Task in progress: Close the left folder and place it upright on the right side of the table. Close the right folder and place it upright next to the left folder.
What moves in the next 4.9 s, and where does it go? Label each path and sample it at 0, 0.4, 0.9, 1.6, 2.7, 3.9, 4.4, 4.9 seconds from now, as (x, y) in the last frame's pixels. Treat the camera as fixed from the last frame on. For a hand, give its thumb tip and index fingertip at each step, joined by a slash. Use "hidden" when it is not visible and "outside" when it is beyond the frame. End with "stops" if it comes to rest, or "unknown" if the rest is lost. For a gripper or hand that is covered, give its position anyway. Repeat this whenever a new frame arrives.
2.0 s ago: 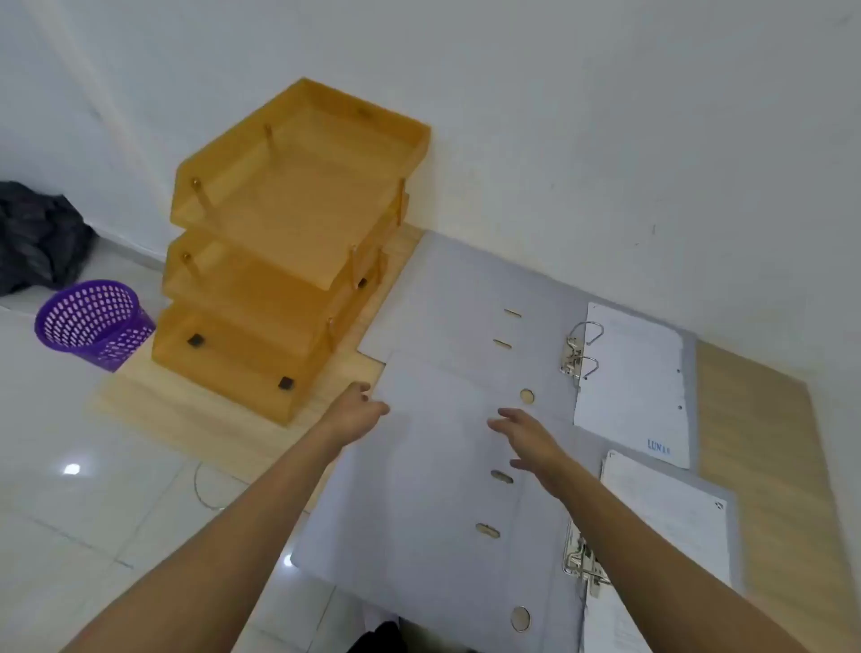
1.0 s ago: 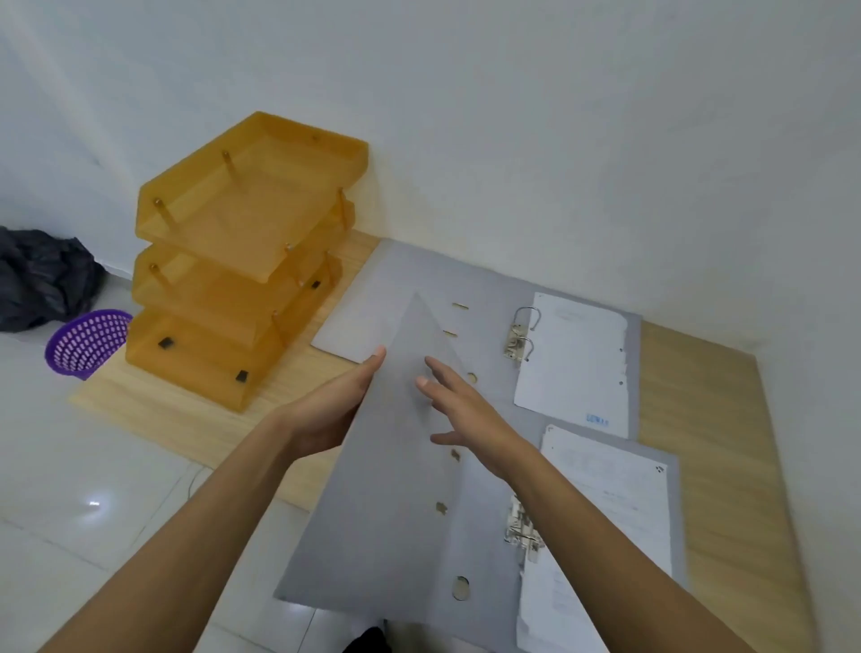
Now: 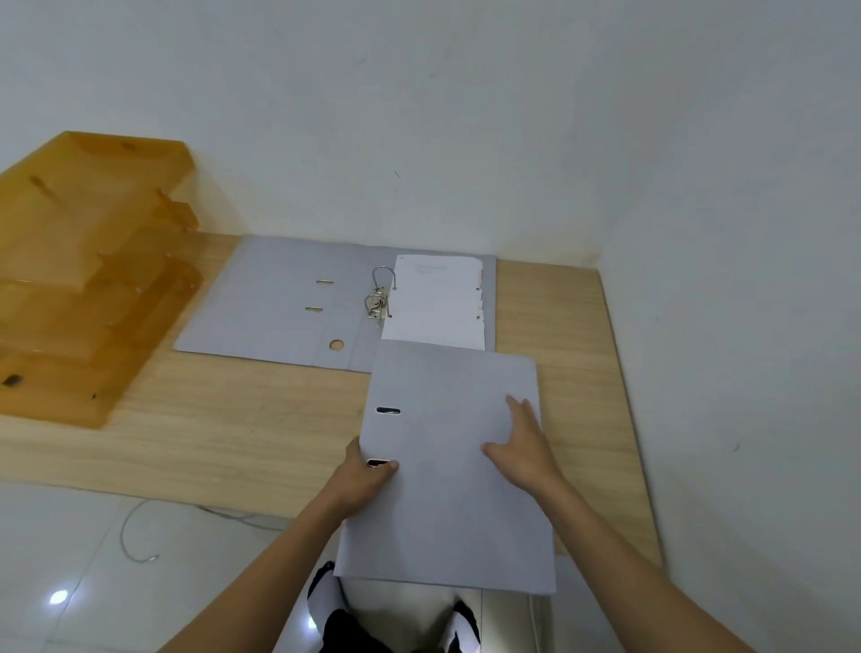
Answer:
grey lever arch folder: (451, 467) (447, 468) (455, 462) (528, 380) (608, 313) (631, 276) (634, 293) (634, 293)
left hand: (396, 463)/(368, 438) (394, 475)/(365, 448) (398, 425)/(402, 444) (575, 382)/(572, 387) (587, 363)/(581, 298) (616, 326)/(609, 285) (466, 341)/(473, 336) (301, 338)/(312, 334)
right hand: (481, 446)/(509, 398) (458, 496)/(463, 434) (458, 449)/(478, 427) (581, 334)/(562, 329) (588, 346)/(605, 326) (639, 345)/(642, 336) (524, 337)/(517, 333) (364, 335)/(359, 335)

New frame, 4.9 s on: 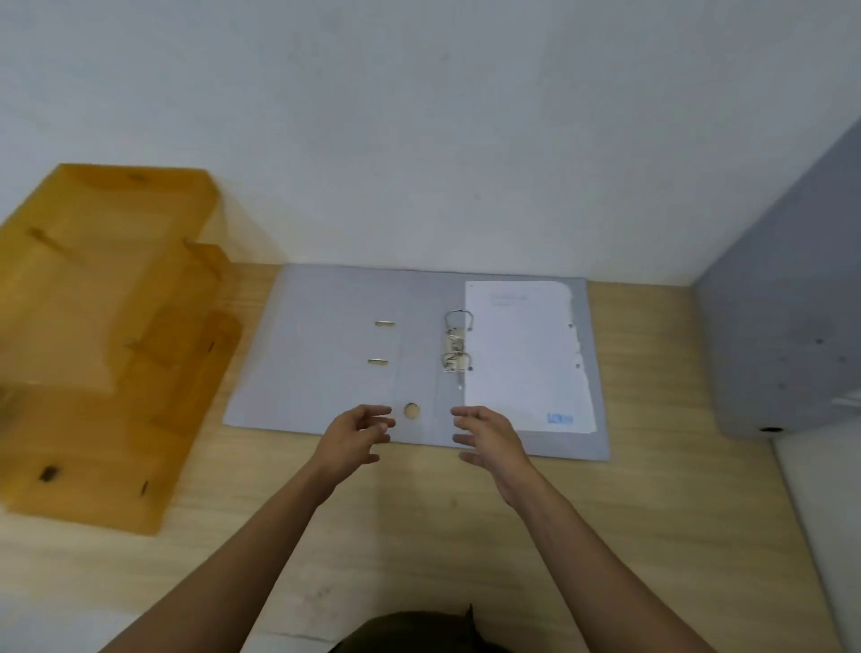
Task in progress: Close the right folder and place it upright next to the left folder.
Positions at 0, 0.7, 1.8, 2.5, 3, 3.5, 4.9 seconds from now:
grey lever arch folder: (420, 357) (438, 359) (395, 410) (474, 393) (497, 416) (498, 419) (568, 349)
left hand: (379, 426)/(389, 414) (271, 398)/(259, 375) (189, 376)/(224, 364) (433, 383)/(431, 357) (437, 433)/(414, 395) (440, 476)/(425, 435) (662, 489)/(637, 418)
right hand: (456, 419)/(448, 415) (341, 396)/(349, 339) (230, 418)/(269, 375) (520, 379)/(511, 349) (567, 436)/(584, 376) (502, 489)/(507, 414) (623, 429)/(646, 346)

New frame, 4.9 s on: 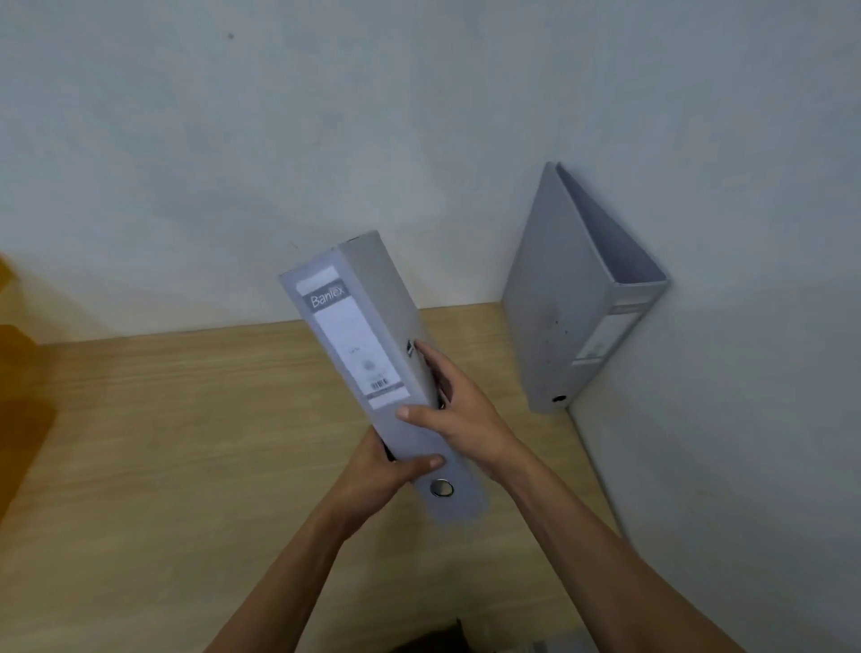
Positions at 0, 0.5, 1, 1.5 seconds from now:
grey lever arch folder: (387, 364) (494, 354) (550, 338) (545, 305)
left hand: (442, 455)/(426, 404) (510, 453)/(494, 397) (540, 424)/(515, 349) (535, 388)/(518, 327)
right hand: (397, 411)/(416, 343) (521, 431)/(535, 382) (565, 408)/(572, 376) (562, 373)/(569, 361)

